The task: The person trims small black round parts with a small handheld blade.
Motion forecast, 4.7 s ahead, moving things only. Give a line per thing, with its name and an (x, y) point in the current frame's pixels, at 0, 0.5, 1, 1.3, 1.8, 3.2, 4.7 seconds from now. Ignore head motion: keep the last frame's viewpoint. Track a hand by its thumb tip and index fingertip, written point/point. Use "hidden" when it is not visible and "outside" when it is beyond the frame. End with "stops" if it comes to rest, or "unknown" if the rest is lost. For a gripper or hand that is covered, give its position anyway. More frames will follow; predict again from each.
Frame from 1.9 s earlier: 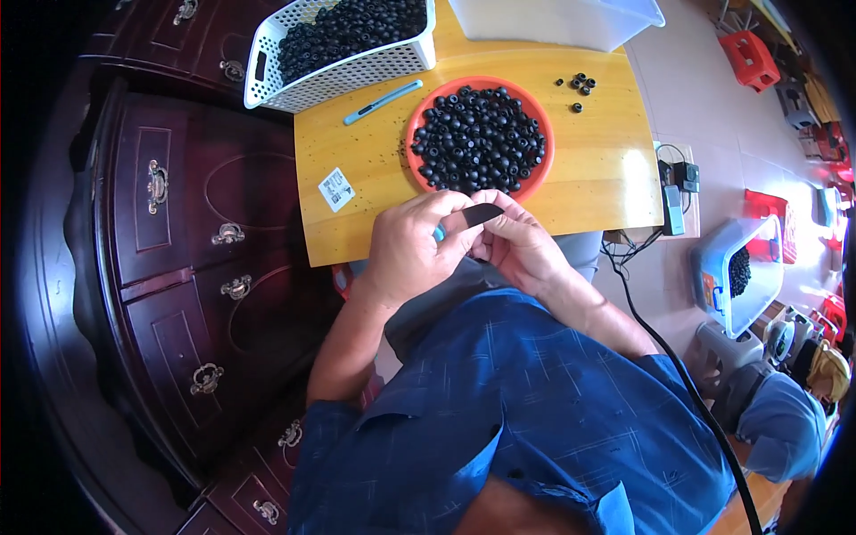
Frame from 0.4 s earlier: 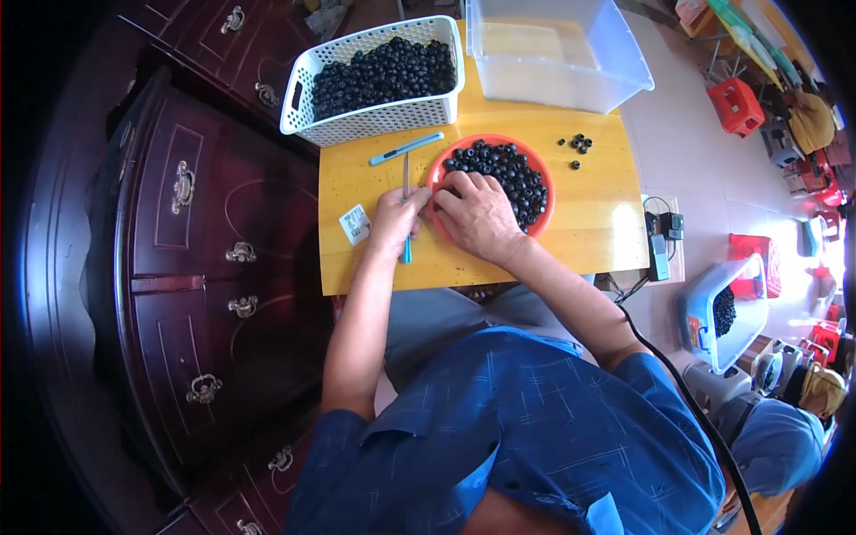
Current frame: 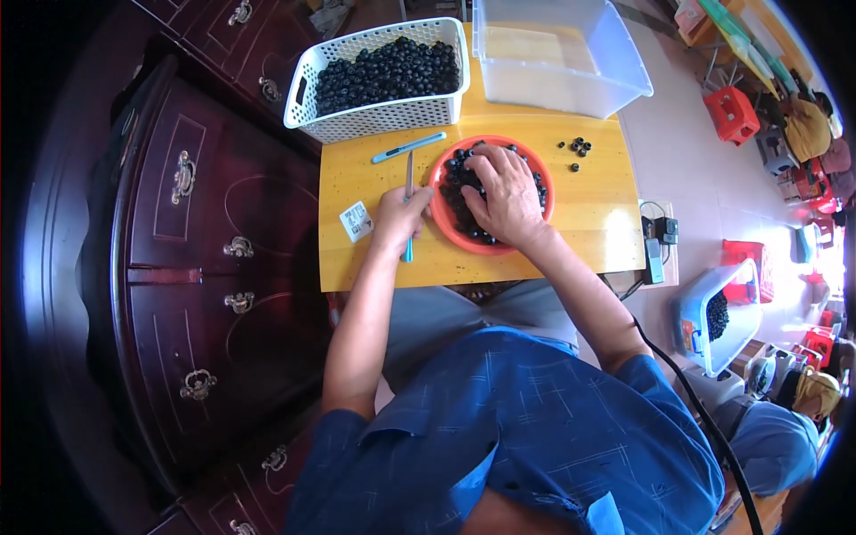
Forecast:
right hand: (470, 189)/(471, 165) (452, 206)/(451, 177) (471, 177)/(471, 152) (474, 183)/(477, 157) (486, 179)/(494, 153) (449, 225)/(460, 176) (456, 181)/(462, 169)

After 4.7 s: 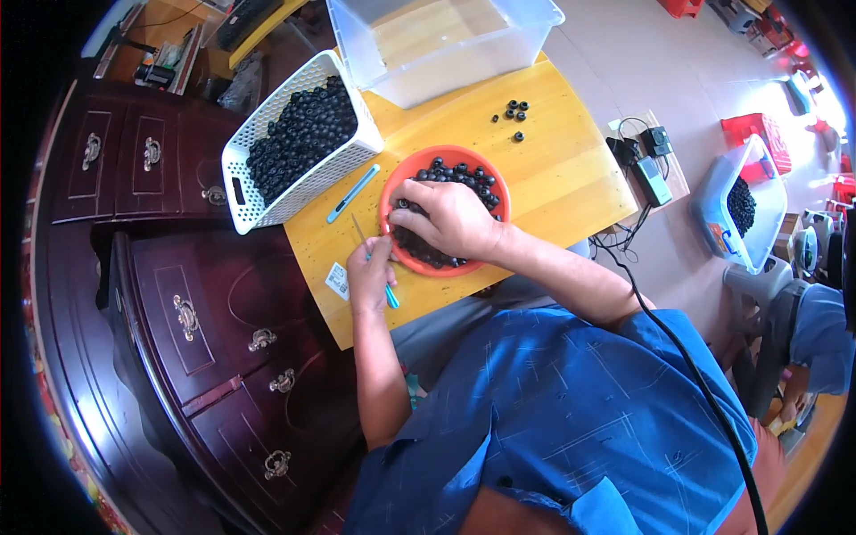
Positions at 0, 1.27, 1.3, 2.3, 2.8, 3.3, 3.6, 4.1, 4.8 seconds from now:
small knife with teal handle: (373, 261) (372, 266) (369, 268) (410, 258) (408, 280) (418, 298) (425, 308) (434, 287) (430, 289)
handful of small black round parts: (417, 211) (476, 194) (476, 195) (477, 232) (467, 262) (475, 276) (475, 277) hidden hidden
small black round part: hidden hidden hidden (442, 228) (441, 249) (444, 256) (445, 257) (459, 281) hidden
left hand: (385, 237)/(392, 246) (385, 243)/(388, 247) (383, 244)/(385, 248) (446, 232)/(434, 234) (440, 254)/(431, 235) (446, 262)/(434, 254) (450, 269)/(436, 265) (480, 295)/(437, 281) (470, 290)/(427, 287)
right hand: (397, 219)/(399, 202) (466, 157)/(447, 177) (470, 154)/(449, 171) (471, 194)/(445, 205) (452, 231)/(450, 245) (459, 247)/(445, 257) (462, 246)/(448, 256) (460, 267)/(455, 278) (456, 268)/(445, 278)

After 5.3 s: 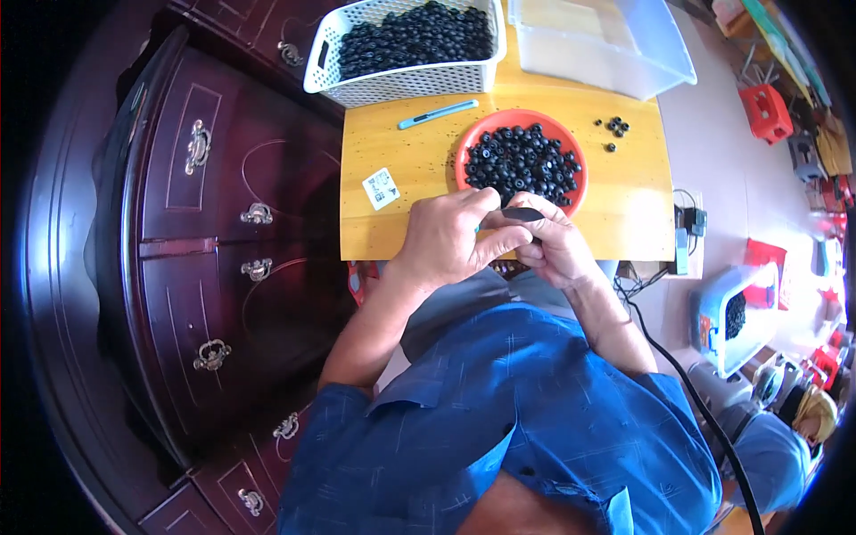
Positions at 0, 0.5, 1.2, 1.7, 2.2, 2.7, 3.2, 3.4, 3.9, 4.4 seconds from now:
small knife with teal handle: (487, 218) (436, 237) (472, 248) (477, 252) (474, 250) (480, 260) (488, 281) (475, 265) (485, 248) (482, 238)
small black round part: hidden hidden hidden hidden (518, 229) (527, 230) (525, 236) (521, 242) (508, 255) hidden
left hand: (525, 237)/(487, 219) (472, 231)/(450, 239) (516, 257)/(521, 236) (515, 258)/(522, 239) (518, 242)/(518, 219) (522, 245)/(517, 226) (523, 245)/(524, 238) (525, 257)/(504, 246) (529, 271)/(489, 245) (518, 252)/(483, 237)
right hand: (520, 207)/(512, 216) (484, 57)/(485, 41) (517, 241)/(474, 221) (516, 232)/(480, 214) (533, 223)/(526, 237) (542, 220)/(528, 233) (539, 224)/(528, 238) (536, 229)/(525, 244) (521, 241)/(494, 242) (517, 225)/(508, 236)

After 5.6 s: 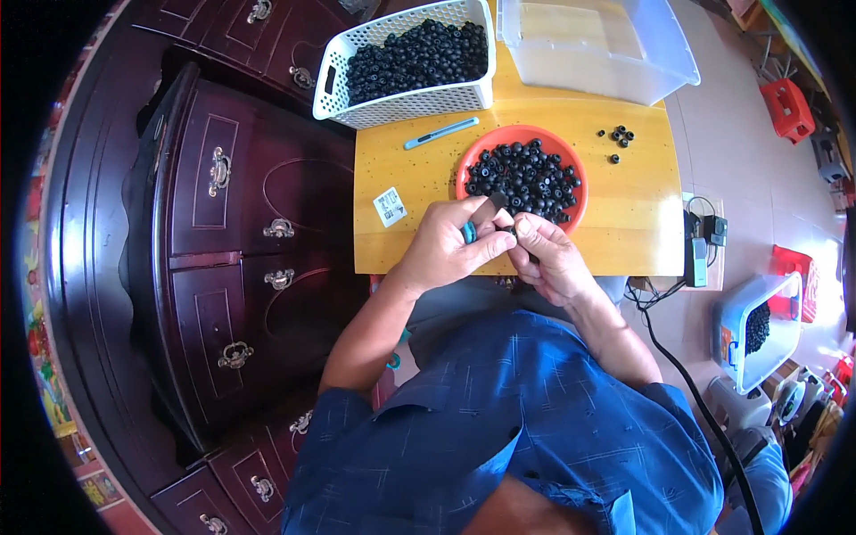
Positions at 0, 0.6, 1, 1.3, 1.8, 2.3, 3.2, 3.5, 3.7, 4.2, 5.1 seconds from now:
small knife with teal handle: (472, 227) (502, 235) (507, 240) (500, 241) (489, 240) (484, 241) (480, 245) (498, 239) (503, 242) (505, 242) (492, 246)
small black round part: hidden hidden hidden hidden hidden (511, 233) (526, 226) (523, 249) (523, 252) (523, 250) hidden
left hand: (511, 238)/(503, 230) (525, 238)/(528, 203) (518, 249)/(525, 218) (511, 238)/(520, 221) (513, 230)/(516, 213) (520, 245)/(521, 225) (526, 237)/(510, 222) (540, 266)/(509, 235) (542, 277)/(504, 241) (536, 263)/(501, 242) (517, 237)/(518, 219)
right hand: (525, 219)/(513, 238) (550, 195)/(514, 189) (539, 204)/(506, 197) (529, 210)/(502, 201) (529, 217)/(524, 228) (535, 219)/(529, 234) (540, 217)/(531, 229) (532, 237)/(521, 252) (534, 243)/(525, 253) (533, 238)/(529, 243) (536, 217)/(528, 231)

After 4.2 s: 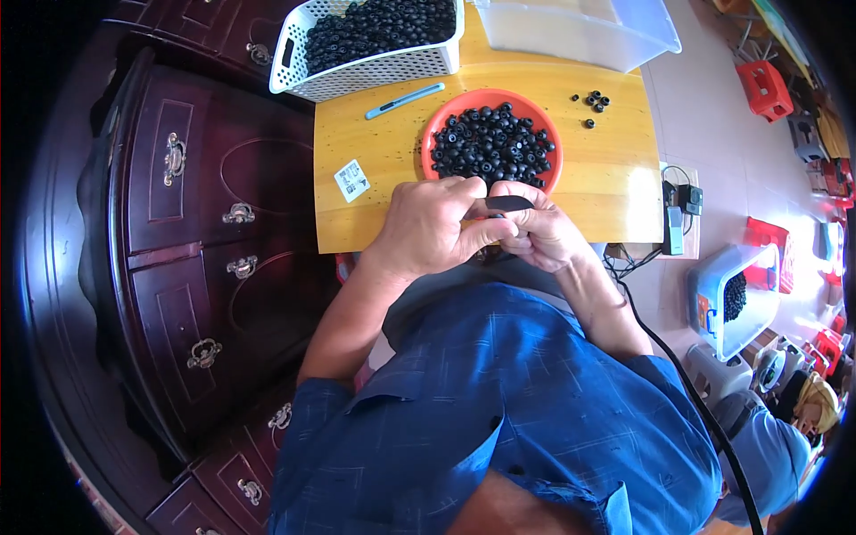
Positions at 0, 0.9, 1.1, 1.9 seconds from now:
small knife with teal handle: (476, 209) (462, 214) (476, 224) (407, 140)
left hand: (511, 230)/(471, 209) (489, 203)/(490, 183) (487, 199)/(492, 186) (444, 135)/(433, 110)
right hand: (507, 204)/(502, 209) (509, 182)/(500, 197) (507, 178)/(510, 195) (525, 162)/(485, 155)

